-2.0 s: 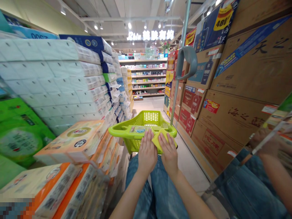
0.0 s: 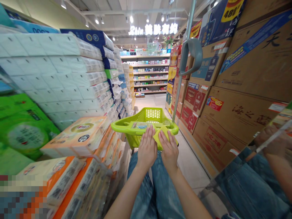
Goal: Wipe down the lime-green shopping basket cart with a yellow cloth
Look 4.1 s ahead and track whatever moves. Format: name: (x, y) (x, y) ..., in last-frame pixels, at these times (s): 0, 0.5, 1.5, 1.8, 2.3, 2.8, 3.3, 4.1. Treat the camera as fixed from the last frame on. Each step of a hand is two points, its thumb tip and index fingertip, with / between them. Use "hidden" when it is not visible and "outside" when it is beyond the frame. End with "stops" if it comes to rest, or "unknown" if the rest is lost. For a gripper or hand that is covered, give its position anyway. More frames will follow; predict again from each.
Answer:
yellow cloth: (163, 137) (162, 136) (178, 132) (163, 136) (162, 135) (174, 130) (179, 131) (168, 134)
right hand: (167, 146)/(160, 134) (167, 144)/(161, 132) (179, 142)/(179, 126) (167, 144)/(159, 133) (167, 142)/(161, 131) (175, 142)/(172, 127) (181, 142)/(181, 126) (170, 144)/(167, 128)

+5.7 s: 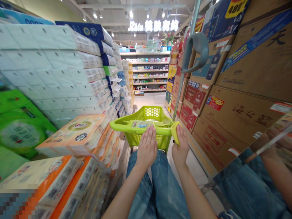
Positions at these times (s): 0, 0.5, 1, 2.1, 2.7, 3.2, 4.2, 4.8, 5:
yellow cloth: (175, 131) (166, 135) (163, 135) (167, 133) (167, 134) (179, 131) (163, 134) (165, 134) (166, 135)
right hand: (178, 142)/(178, 126) (171, 145)/(168, 129) (167, 144)/(162, 129) (169, 143)/(166, 127) (171, 142)/(167, 128) (179, 142)/(181, 125) (165, 144)/(159, 130) (168, 144)/(163, 129) (169, 143)/(163, 131)

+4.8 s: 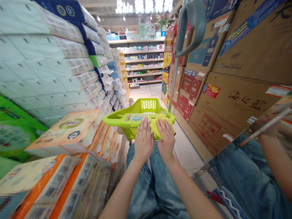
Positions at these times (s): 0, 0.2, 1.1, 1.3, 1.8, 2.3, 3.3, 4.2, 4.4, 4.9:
yellow cloth: (160, 125) (161, 127) (175, 119) (169, 122) (175, 121) (162, 126) (170, 121) (155, 127) (164, 126) (156, 126)
right hand: (163, 135)/(158, 121) (165, 135)/(157, 122) (178, 130)/(177, 113) (171, 133)/(168, 116) (177, 132)/(176, 116) (167, 135)/(161, 121) (171, 132)/(169, 116) (159, 135)/(152, 123) (170, 134)/(163, 121) (160, 136)/(152, 124)

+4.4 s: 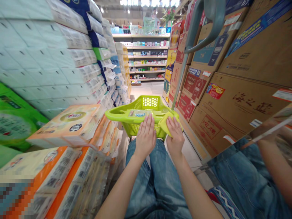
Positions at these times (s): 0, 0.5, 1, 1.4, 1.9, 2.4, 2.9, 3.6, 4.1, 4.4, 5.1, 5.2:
yellow cloth: (168, 123) (160, 123) (167, 120) (176, 120) (163, 124) (166, 122) (179, 117) (172, 120) (176, 119) (162, 123) (164, 122) (161, 124)
right hand: (173, 132)/(168, 119) (163, 133)/(157, 120) (170, 130)/(165, 115) (179, 130)/(177, 114) (168, 133)/(160, 120) (167, 133)/(163, 117) (179, 129)/(180, 112) (173, 131)/(172, 115) (178, 131)/(177, 115) (166, 134)/(160, 119) (165, 134)/(162, 119) (164, 135)/(158, 121)

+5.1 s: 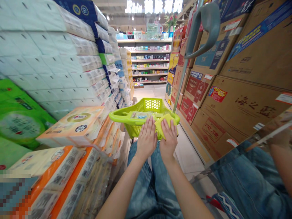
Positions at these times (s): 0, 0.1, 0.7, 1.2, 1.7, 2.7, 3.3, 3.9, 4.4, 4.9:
yellow cloth: (165, 125) (161, 126) (162, 125) (177, 116) (168, 112) (151, 115) (162, 117) (164, 121) (163, 119) (125, 78)
lime-green shopping basket cart: (148, 117) (148, 117) (148, 117) (149, 120) (148, 116) (156, 113) (155, 116) (156, 120) (152, 120) (144, 117)
right hand: (166, 136)/(163, 121) (164, 137)/(159, 123) (165, 135)/(158, 121) (181, 122)/(171, 113) (172, 118)/(164, 112) (158, 118)/(148, 111) (166, 122)/(159, 116) (169, 125)/(161, 119) (170, 123)/(158, 116) (128, 87)/(110, 87)

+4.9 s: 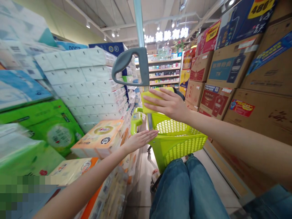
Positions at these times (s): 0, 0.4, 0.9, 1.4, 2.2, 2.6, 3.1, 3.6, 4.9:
yellow cloth: (155, 99) (151, 116) (150, 101) (150, 92) (151, 117) (149, 92) (149, 94) (149, 100) (151, 100)
right hand: (157, 106)/(143, 107) (152, 126)/(140, 127) (152, 111)/(139, 110) (151, 100)/(137, 99) (152, 123)/(141, 123) (151, 101)/(137, 100) (151, 104)/(137, 102) (152, 110)/(139, 109) (152, 109)/(140, 107)

